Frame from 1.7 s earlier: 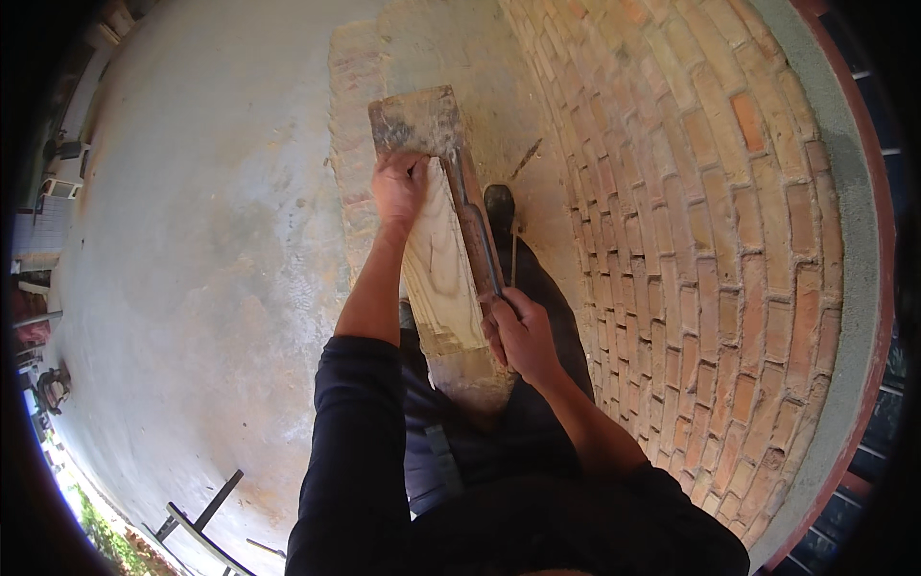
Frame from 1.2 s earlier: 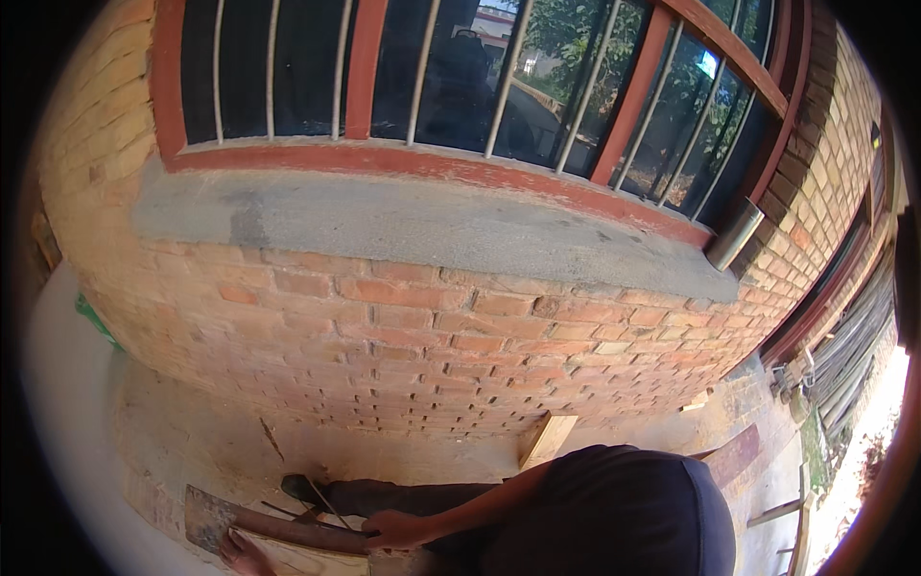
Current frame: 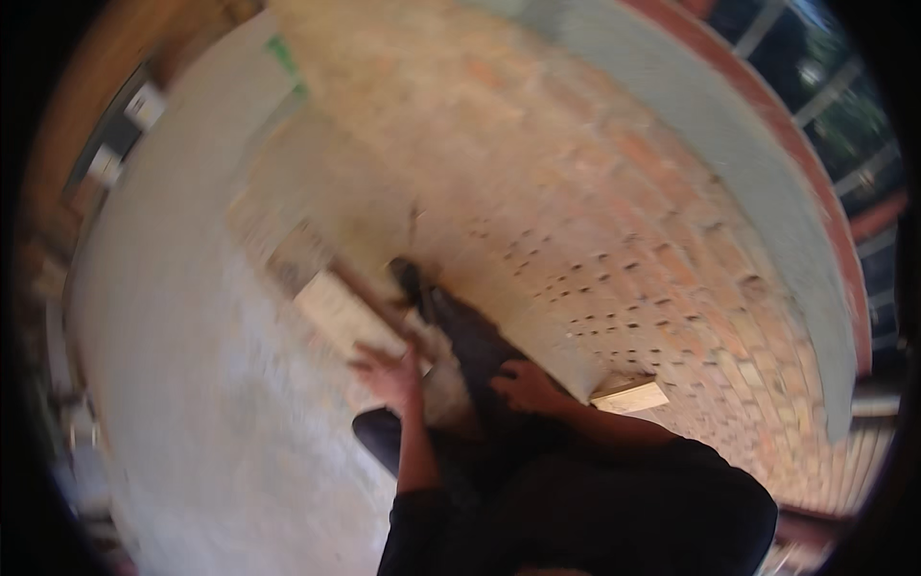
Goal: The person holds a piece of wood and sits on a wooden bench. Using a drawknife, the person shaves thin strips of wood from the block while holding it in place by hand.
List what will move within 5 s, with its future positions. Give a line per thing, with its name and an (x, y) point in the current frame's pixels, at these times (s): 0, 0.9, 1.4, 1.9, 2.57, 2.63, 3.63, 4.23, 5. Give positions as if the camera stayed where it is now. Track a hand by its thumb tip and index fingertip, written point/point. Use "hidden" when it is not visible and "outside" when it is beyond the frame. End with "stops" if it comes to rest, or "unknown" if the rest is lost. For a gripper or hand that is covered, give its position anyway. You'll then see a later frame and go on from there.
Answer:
pale wooden board: (353, 325) (367, 339) (370, 337) (373, 339) (369, 341) (369, 341) (369, 342) (352, 331) (355, 335)
bent metal shaving tool with wooden handle: hidden (366, 314) (361, 309) (359, 310) (361, 316) (361, 314) (491, 299) (475, 320) (496, 345)
left hand: (411, 345)/(354, 345) (321, 280)/(321, 277) (322, 278)/(320, 278) (323, 279)/(321, 278) (322, 279)/(318, 278) (321, 278)/(318, 278) (313, 283)/(312, 284) (388, 370)/(367, 361) (385, 319)/(328, 331)
right hand: (494, 385)/(500, 388) (389, 335)/(372, 310) (386, 329)/(370, 306) (380, 329)/(365, 307) (384, 336)/(371, 315) (385, 337)/(371, 316) (495, 343)/(498, 353) (492, 357)/(483, 350) (508, 379)/(500, 373)

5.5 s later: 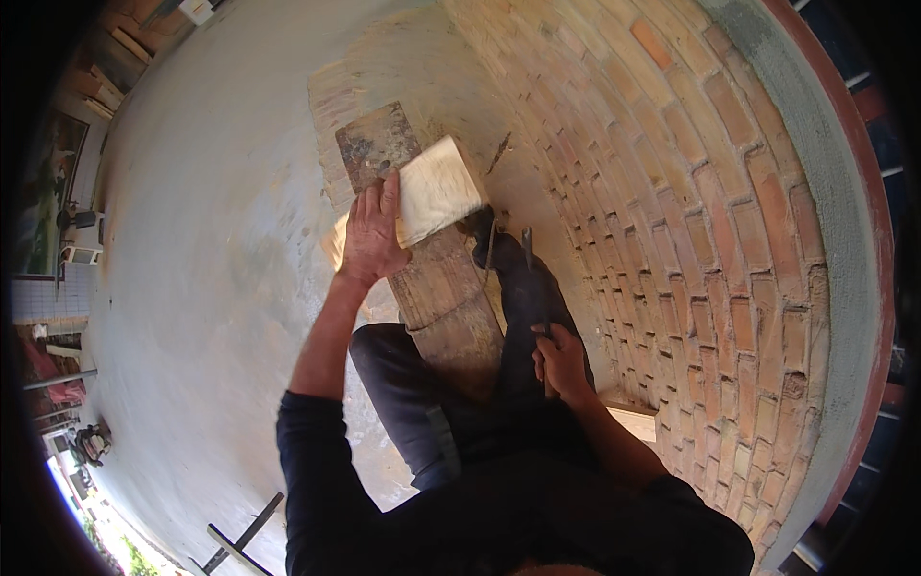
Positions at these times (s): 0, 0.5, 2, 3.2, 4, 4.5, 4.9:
pale wooden board: (406, 203) (405, 229) (429, 215) (428, 230) stops
bent metal shaving tool with wooden handle: (544, 305) (543, 303) (561, 328) (559, 346) (496, 325) (422, 245) (402, 221)
left hand: (402, 243)/(394, 174) (412, 229)/(423, 196) (461, 232)/(441, 204) (413, 328)/(411, 318) (427, 336)/(412, 322) (377, 249)/(376, 243) (374, 165)/(373, 164)
right hand: (539, 339)/(533, 332) (541, 337)/(535, 329) (559, 363)/(553, 352) (556, 382)/(548, 371) (502, 362)/(494, 357) (429, 268)/(422, 256) (409, 248)/(406, 215)

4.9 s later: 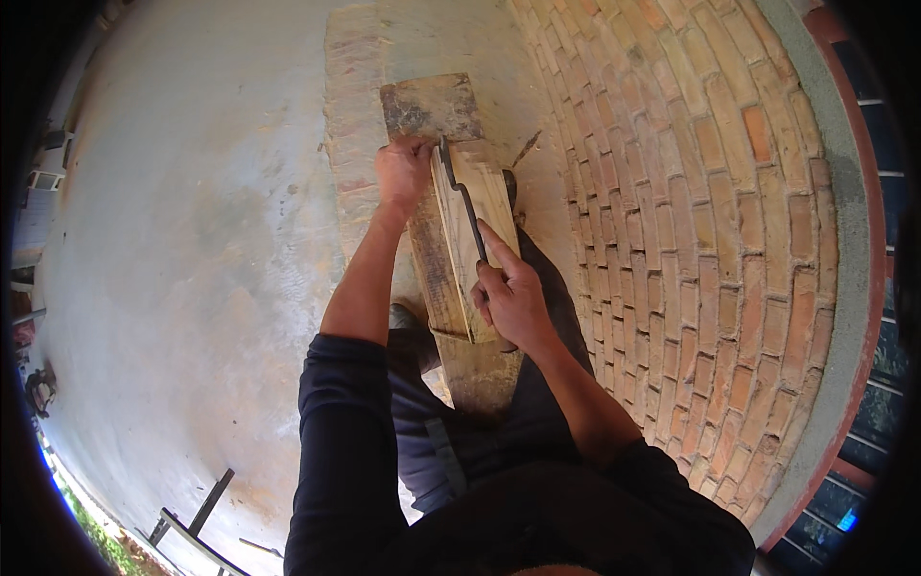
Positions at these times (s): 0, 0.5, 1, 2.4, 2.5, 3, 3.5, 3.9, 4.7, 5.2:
left hand: (430, 143)/(428, 140) (431, 145)/(429, 145) (430, 144)/(428, 145) (430, 147)/(430, 145) (429, 147)/(430, 146) (430, 147)/(431, 144) (469, 304)/(468, 308) (478, 306)/(502, 313) (491, 274)/(508, 291) (494, 264)/(503, 282)
right hand: (482, 269)/(480, 226) (479, 264)/(474, 223) (477, 263)/(473, 222) (483, 262)/(477, 221) (484, 264)/(478, 224) (482, 264)/(475, 225) (475, 266)/(476, 224) (473, 261)/(470, 225) (463, 184)/(468, 218) (457, 173)/(471, 208)

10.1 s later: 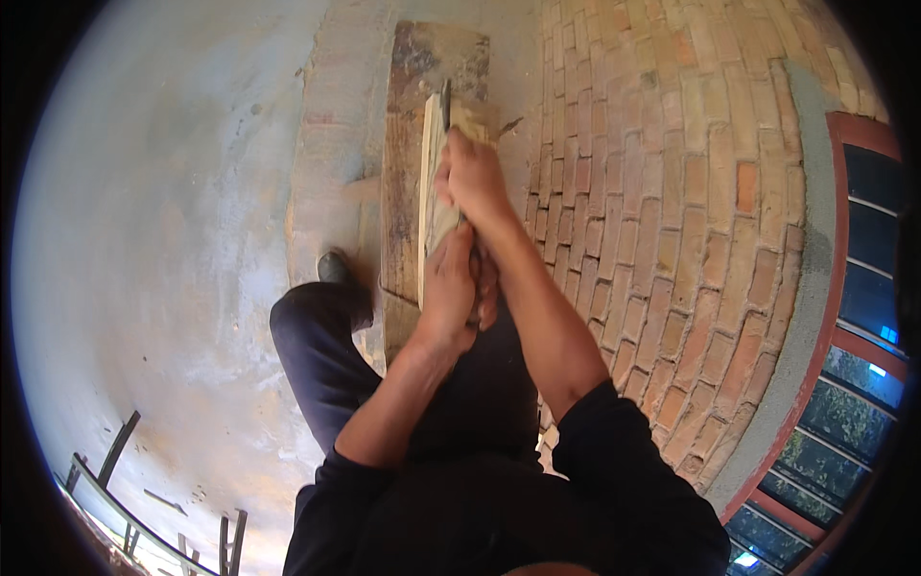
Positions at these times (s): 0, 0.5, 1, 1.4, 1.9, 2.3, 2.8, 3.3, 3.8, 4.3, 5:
pale wooden board: (458, 204) (458, 204) (458, 204) (458, 204) (485, 205) (472, 223) (463, 217) (463, 238) stops
bent metal shaving tool with wooden handle: (460, 199) (461, 196) (443, 193) (447, 180) (447, 199) (549, 318) (557, 408) (545, 429) (549, 433) stops
thin rope loop: (401, 300) (401, 300) (401, 300) (401, 300) (401, 300) (401, 300) (440, 305) (474, 310) (485, 341) (475, 329) (472, 377)
left hand: (463, 227)/(485, 255) (463, 224)/(482, 256) (448, 220)/(469, 247) (442, 211)/(457, 234) (481, 224)/(460, 182) (496, 262)/(462, 211) (479, 240)/(428, 194) (423, 297)/(396, 288) (441, 336)/(415, 331) (429, 306)/(426, 302) (393, 330)/(395, 323)
right hand: (452, 128)/(456, 170) (451, 126)/(456, 163) (435, 117)/(445, 157) (441, 120)/(448, 155) (443, 132)/(433, 163) (567, 267)/(560, 304) (567, 392)/(556, 414) (559, 402)/(548, 425) (564, 408)/(552, 429) stops

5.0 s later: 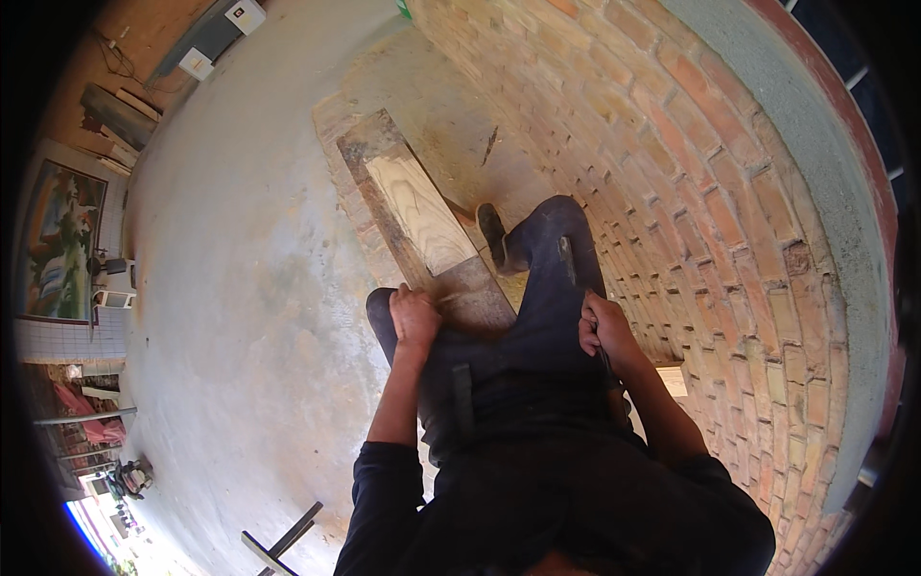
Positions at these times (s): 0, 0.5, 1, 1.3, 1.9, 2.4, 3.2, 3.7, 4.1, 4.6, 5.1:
bent metal shaving tool with wooden handle: (594, 327) (591, 326) (586, 330) (580, 333) (574, 330) (573, 326) (570, 323) (564, 328) (556, 324) (550, 315) (524, 295)
thin rope loop: (463, 292) (468, 261) (468, 263) (474, 258) (478, 259) (482, 230) stops
left hand: (429, 303)/(430, 299) (412, 291)/(414, 287) (433, 285)/(427, 279) (435, 287)/(430, 285) (436, 284)/(427, 277) (470, 279)/(461, 252) (486, 254)/(480, 245) (485, 255)/(481, 246) (478, 261)/(470, 242) (470, 240)/(424, 224) (438, 259)/(410, 248)
right hand: (590, 289)/(595, 320) (587, 293)/(592, 324) (584, 299)/(590, 332) (576, 299)/(583, 331) (572, 299)/(580, 333) (572, 299)/(579, 333) (570, 302)/(578, 333) (565, 306)/(573, 336) (557, 306)/(568, 336) (552, 302)/(563, 332) (522, 280)/(535, 307)

